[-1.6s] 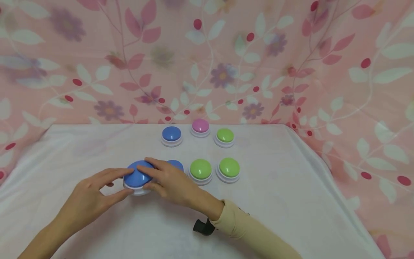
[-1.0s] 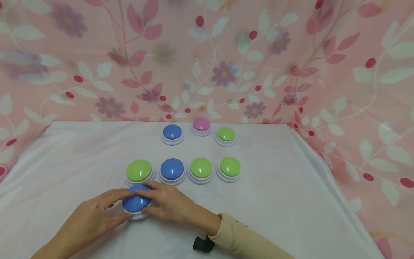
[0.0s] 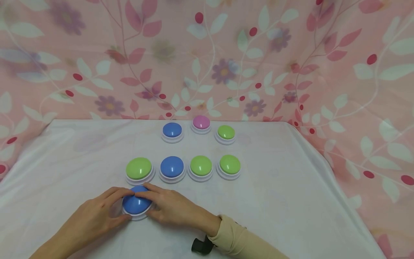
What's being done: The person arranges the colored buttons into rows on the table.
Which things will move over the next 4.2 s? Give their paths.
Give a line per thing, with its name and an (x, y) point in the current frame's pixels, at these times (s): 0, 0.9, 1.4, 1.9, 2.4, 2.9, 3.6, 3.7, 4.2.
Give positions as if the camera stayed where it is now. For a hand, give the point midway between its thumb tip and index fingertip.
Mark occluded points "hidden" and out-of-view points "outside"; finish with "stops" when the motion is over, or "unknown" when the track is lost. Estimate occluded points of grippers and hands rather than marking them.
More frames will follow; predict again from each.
blue round button: (172, 132) (172, 132) (172, 132) (172, 132) (171, 130) (170, 130) (171, 128) (171, 126) (169, 110)
left hand: (128, 208) (131, 178) (153, 127) (162, 122) (169, 131) (168, 129) (169, 127) (168, 124) (165, 109)
right hand: (138, 205) (151, 178) (175, 126) (177, 121) (171, 130) (171, 129) (172, 126) (173, 124) (171, 108)

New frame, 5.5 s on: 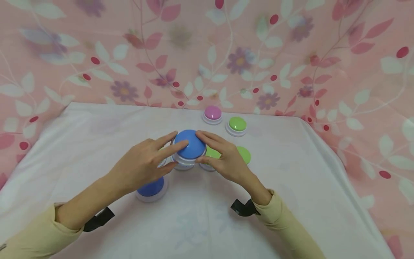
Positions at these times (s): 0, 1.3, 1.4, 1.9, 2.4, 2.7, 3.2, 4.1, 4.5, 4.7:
blue round button: (190, 147) (188, 177) (188, 177) (185, 179) (184, 182) stops
left hand: (179, 157) (181, 185) (180, 185) (177, 185) (176, 187) (177, 187) (177, 190) (178, 192) (181, 189) (184, 181)
right hand: (196, 149) (192, 177) (191, 177) (187, 180) (187, 181) (187, 182) (187, 184) (188, 184) (195, 174) (202, 164)

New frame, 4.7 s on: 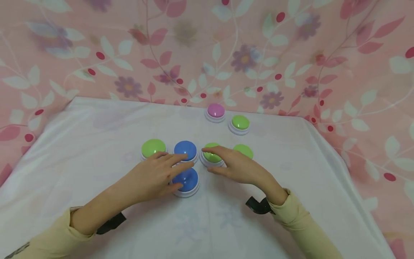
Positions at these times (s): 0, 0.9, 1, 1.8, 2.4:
left hand: (186, 177) (208, 119) (211, 116) (210, 112) (211, 120)
right hand: (204, 161) (225, 107) (226, 106) (220, 107) (213, 112)

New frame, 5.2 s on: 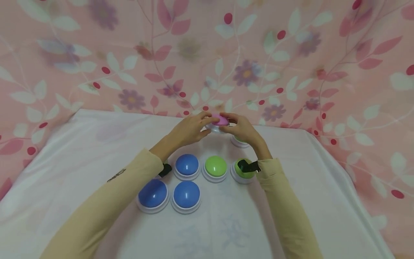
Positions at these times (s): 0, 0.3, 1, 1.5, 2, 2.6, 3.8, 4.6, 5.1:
pink round button: (219, 122) (217, 128) (217, 147) (217, 168) (220, 186) (221, 191) (219, 196) stops
left hand: (213, 126) (211, 133) (211, 154) (213, 176) (215, 193) (217, 196) (213, 199) (219, 184) (226, 153)
right hand: (219, 121) (217, 127) (216, 147) (217, 168) (219, 187) (220, 191) (221, 195) (230, 173) (243, 147)

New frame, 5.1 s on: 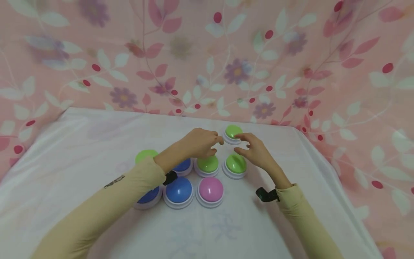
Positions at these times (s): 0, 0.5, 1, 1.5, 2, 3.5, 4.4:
green round button: (234, 134) (234, 134) (234, 134) (233, 132) (234, 134) (242, 141) (242, 171)
left hand: (217, 149) (223, 133) (228, 136) (228, 138) (229, 139) (238, 146) (240, 184)
right hand: (234, 144) (237, 135) (233, 134) (232, 133) (233, 134) (243, 141) (244, 174)

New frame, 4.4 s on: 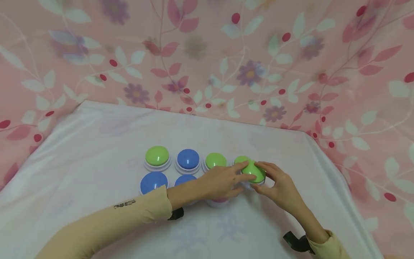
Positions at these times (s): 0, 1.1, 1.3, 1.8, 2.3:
green round button: (253, 174) (249, 196) stops
left hand: (249, 186) (244, 207) stops
right hand: (254, 176) (250, 198) stops

